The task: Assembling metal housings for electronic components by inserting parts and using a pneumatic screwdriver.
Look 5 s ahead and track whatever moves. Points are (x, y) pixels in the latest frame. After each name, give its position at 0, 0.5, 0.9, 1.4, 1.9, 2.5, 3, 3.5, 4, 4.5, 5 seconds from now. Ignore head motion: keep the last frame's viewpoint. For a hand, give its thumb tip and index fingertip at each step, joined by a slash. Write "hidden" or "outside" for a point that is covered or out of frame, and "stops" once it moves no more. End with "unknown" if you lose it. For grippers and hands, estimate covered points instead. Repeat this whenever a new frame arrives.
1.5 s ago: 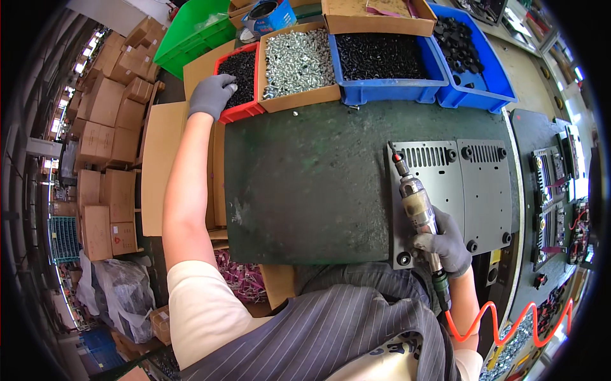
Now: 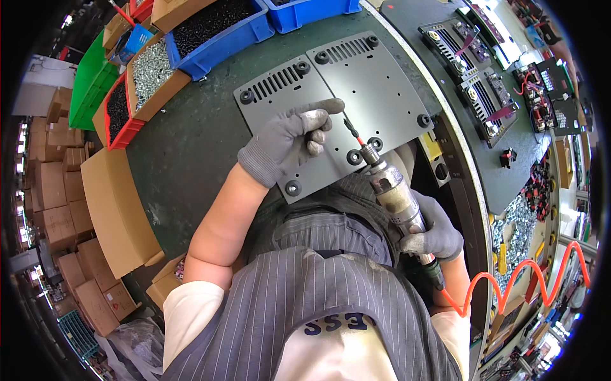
pneumatic screwdriver with orange coiled hose: (397, 202) (389, 208) (385, 205) (381, 202) (390, 208) (398, 225) (402, 224) (406, 233) (359, 202) (351, 211) (365, 200)
left hand: (318, 108)/(336, 108) (320, 116)/(336, 113) (323, 110)/(344, 122) (331, 108)/(348, 120) (328, 108)/(343, 110) (289, 104)/(311, 98) (294, 105)/(316, 101) (292, 103)/(315, 101) (290, 112)/(317, 116) (294, 145)/(313, 150) (304, 201)/(292, 206)
right hand: (405, 248)/(387, 202) (404, 252)/(380, 212) (401, 247)/(379, 203) (379, 240)/(379, 190) (391, 251)/(386, 197) (396, 253)/(395, 219) (397, 246)/(400, 215) (401, 261)/(402, 224) (361, 240)/(353, 200) (358, 252)/(345, 209) (374, 242)/(357, 200)

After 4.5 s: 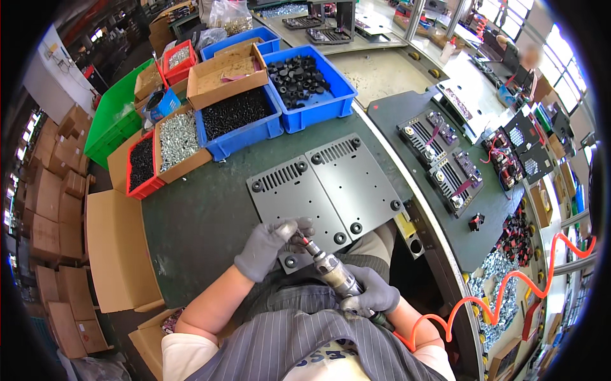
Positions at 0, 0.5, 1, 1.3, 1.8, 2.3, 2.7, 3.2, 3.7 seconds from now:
pneumatic screwdriver with orange coiled hose: (339, 278) (350, 269) (376, 281) (373, 282) (371, 267) (379, 265) (420, 286) (436, 272) (439, 240)
gray L-shaped vented metal housing: (298, 210) (292, 207) (298, 205) (305, 192) (308, 186) (312, 189) (311, 194) (291, 197) (280, 190)
left hand: (297, 224)/(310, 229) (298, 273)/(288, 277) (292, 228)/(275, 218) (309, 212)/(296, 198) (307, 215)/(296, 202) (310, 217)/(300, 204) (259, 201)/(263, 189) (248, 273)/(248, 251) (210, 236)/(203, 230)
right hand: (345, 308)/(334, 277) (358, 299)/(344, 269) (388, 317)/(369, 285) (385, 318)/(367, 287) (378, 299)/(362, 261) (379, 293)/(374, 261) (414, 301)/(414, 278) (435, 253)/(427, 261) (376, 258)/(364, 257)

